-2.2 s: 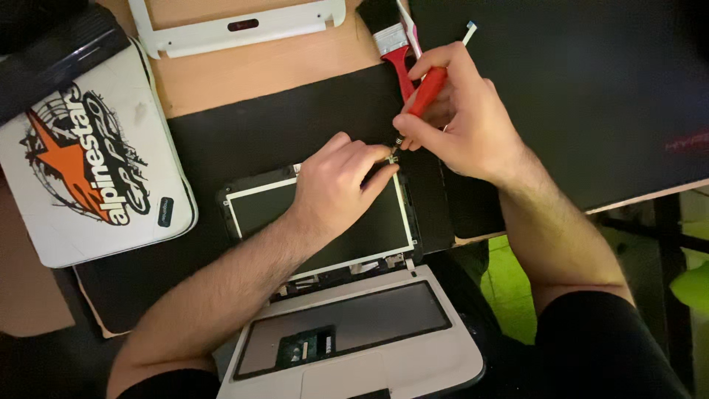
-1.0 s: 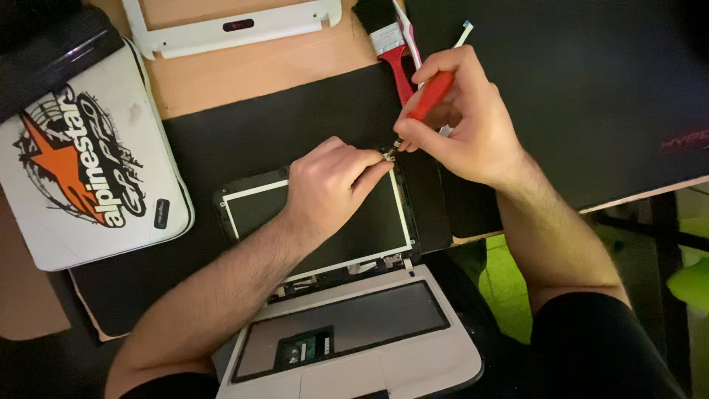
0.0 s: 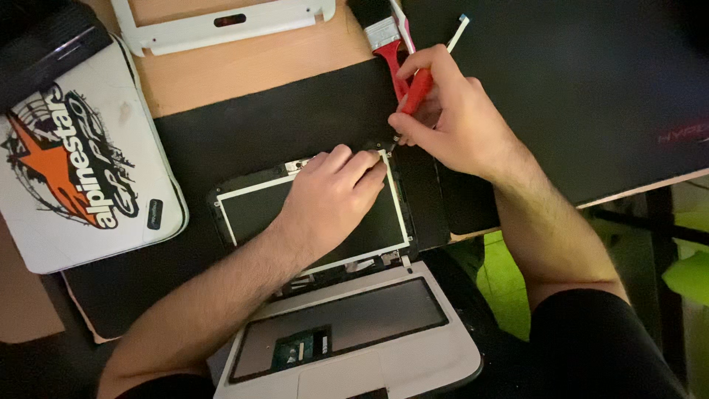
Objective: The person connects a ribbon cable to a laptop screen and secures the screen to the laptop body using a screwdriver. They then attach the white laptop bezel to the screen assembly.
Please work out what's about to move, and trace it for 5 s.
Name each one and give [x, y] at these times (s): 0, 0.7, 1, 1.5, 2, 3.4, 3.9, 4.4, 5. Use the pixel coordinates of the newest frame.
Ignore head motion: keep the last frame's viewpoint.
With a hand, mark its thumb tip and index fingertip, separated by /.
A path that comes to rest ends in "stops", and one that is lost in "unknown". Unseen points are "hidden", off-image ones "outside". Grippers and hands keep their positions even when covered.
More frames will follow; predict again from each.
orange-red screwdriver: [414, 100] [410, 105] [409, 113] [409, 119] [398, 146] hidden hidden [580, 152] [578, 150]
left hand: [376, 177]/[380, 168] [376, 161]/[370, 180] [382, 164]/[380, 177] [380, 165]/[378, 176] [381, 170]/[379, 175] [381, 170]/[378, 175] [389, 181]/[378, 170] [390, 180]/[390, 176] [277, 241]/[276, 239]
right hand: [396, 122]/[405, 81] [392, 130]/[406, 92] [393, 139]/[401, 104] [392, 140]/[404, 116] [396, 142]/[412, 135] [386, 158]/[412, 142] [407, 141]/[401, 144] [543, 154]/[574, 146] [559, 142]/[585, 141]

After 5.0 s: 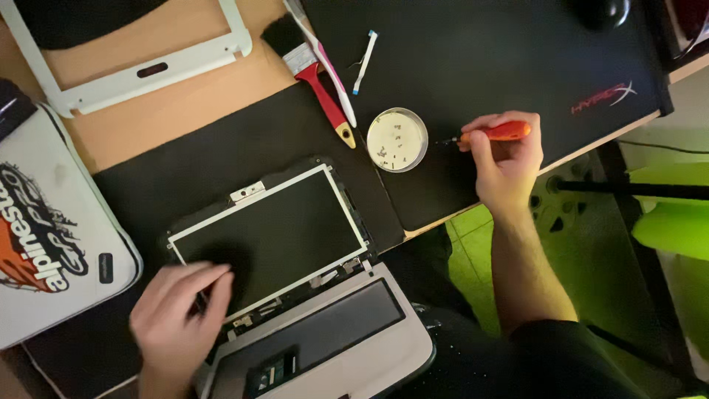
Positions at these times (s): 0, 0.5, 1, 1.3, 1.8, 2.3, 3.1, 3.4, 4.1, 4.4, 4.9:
orange-red screwdriver: [492, 134] [501, 136] [199, 268] [168, 293] [181, 292] stops
left hand: [228, 271]/[226, 269] [195, 320]/[197, 324] [214, 328]/[189, 307] [209, 343]/[186, 319] [210, 341]/[185, 320] [209, 340]/[189, 320] [211, 339]/[189, 319] [208, 339]/[186, 319] [210, 335]/[188, 316] [206, 335]/[184, 315] [212, 329]/[192, 314]
right hand: [475, 130]/[494, 125] [495, 132]/[507, 123] [209, 299]/[177, 248] [174, 319]/[145, 290] [187, 314]/[161, 289] [184, 313]/[162, 287] [188, 317]/[160, 297] [189, 319]/[160, 299] [190, 317]/[164, 300] stops

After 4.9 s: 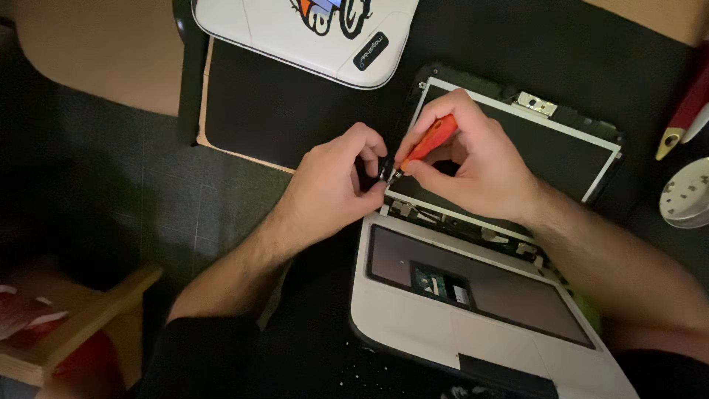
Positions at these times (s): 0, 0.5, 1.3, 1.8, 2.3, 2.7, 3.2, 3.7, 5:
orange-red screwdriver: [428, 142] [425, 149] [401, 186] [386, 208] [387, 196] [378, 209] [385, 195] [385, 195] outside
left hand: [380, 190]/[380, 162] [378, 192]/[379, 162] [381, 192]/[378, 157] [380, 188]/[381, 156] [381, 190]/[382, 155] [385, 191]/[381, 157] [383, 186]/[380, 155] [386, 189]/[381, 155] [556, 191]/[561, 191]
right hand: [405, 168]/[416, 134] [400, 172]/[412, 141] [375, 212]/[355, 196] [369, 220]/[388, 231] [374, 201]/[381, 232] [375, 223]/[358, 202] [380, 208]/[374, 189] [379, 208]/[371, 194] outside

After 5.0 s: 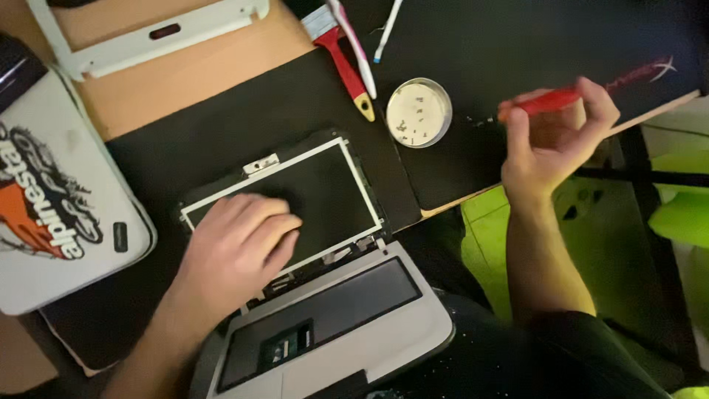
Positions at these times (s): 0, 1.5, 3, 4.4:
orange-red screwdriver: [534, 105] [377, 118] [131, 175] [127, 182]
left hand: [294, 227]/[294, 226] [338, 186]/[322, 164] [163, 261]/[164, 261] [197, 254]/[171, 254]
right hand: [519, 105]/[578, 83] [369, 126]/[402, 82] [138, 199]/[111, 147] [132, 204]/[109, 153]

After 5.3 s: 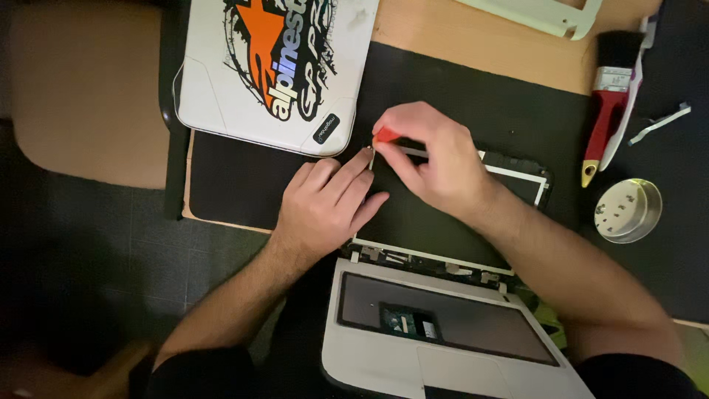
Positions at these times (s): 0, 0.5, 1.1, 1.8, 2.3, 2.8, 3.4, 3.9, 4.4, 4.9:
orange-red screwdriver: [387, 135] [372, 142] [373, 139] [380, 138] [374, 143] [427, 120] [567, 113] [584, 115] [597, 259] [574, 258]
left hand: [385, 190]/[370, 172] [382, 189]/[368, 175] [382, 188]/[369, 176] [382, 190]/[372, 174] [384, 188]/[372, 172] [388, 192]/[374, 172] [387, 191]/[373, 175] [394, 196]/[377, 176] [490, 263]/[467, 260] [528, 271]/[513, 259]
right hand: [377, 137]/[381, 124] [366, 139]/[365, 136] [367, 147]/[367, 134] [369, 145]/[375, 138] [363, 150]/[363, 136] [402, 130]/[412, 110] [544, 123]/[596, 97] [558, 124]/[621, 96] [580, 260]/[637, 248] [555, 266]/[605, 243]

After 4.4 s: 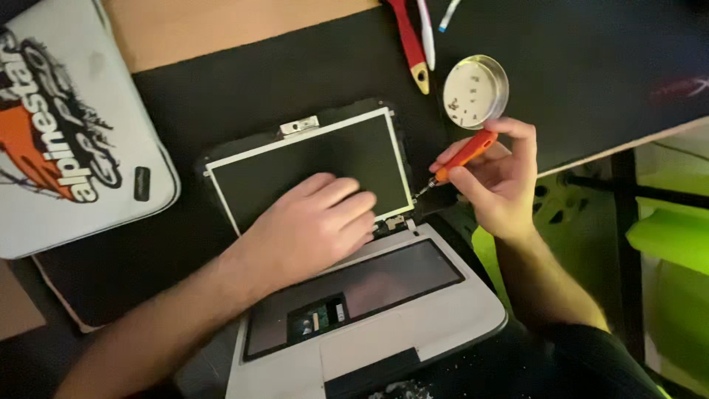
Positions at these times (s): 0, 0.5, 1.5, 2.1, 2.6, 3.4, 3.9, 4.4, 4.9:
orange-red screwdriver: [462, 158] [452, 165] [453, 162] [458, 165] [457, 164] [441, 200] [443, 206] [438, 200] hidden
left hand: [369, 218]/[350, 226] [412, 203]/[401, 197] [411, 202]/[403, 199] [412, 201]/[405, 199] [410, 201]/[402, 200] [415, 211]/[409, 212] [407, 199]/[403, 204] [403, 205]/[405, 206] [401, 208]/[405, 210]
right hand: [451, 166]/[485, 131] [441, 181]/[468, 137] [445, 176]/[471, 134] [449, 177]/[481, 142] [449, 175]/[482, 140] [430, 208]/[444, 201] [434, 211]/[442, 211] [442, 205]/[445, 204] [435, 210]/[435, 211]

